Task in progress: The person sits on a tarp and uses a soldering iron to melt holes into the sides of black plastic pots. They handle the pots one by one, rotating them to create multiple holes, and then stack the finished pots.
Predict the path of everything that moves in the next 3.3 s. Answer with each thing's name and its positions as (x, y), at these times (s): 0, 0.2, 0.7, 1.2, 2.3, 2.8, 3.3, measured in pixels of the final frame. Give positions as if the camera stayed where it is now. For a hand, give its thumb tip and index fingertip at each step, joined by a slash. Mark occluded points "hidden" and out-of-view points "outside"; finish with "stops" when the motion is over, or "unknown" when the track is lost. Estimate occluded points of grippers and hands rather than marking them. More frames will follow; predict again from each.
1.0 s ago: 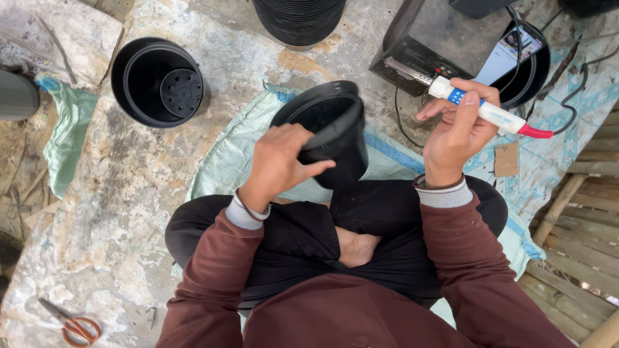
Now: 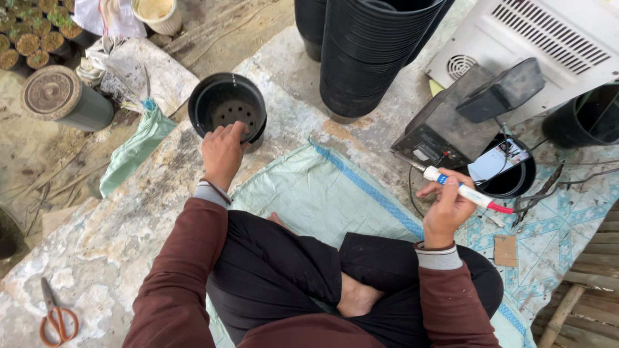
black plastic pot: (227, 109) (217, 94) outside outside outside stops
white and blue soldering iron: (455, 187) (450, 185) (439, 179) (487, 215) outside outside outside
left hand: (250, 142)/(243, 132) (247, 125)/(244, 115) outside (370, 30)/outside unknown
right hand: (453, 178)/(444, 173) (447, 177)/(438, 172) (435, 173)/(426, 168) (488, 212)/(487, 205) outside outside outside

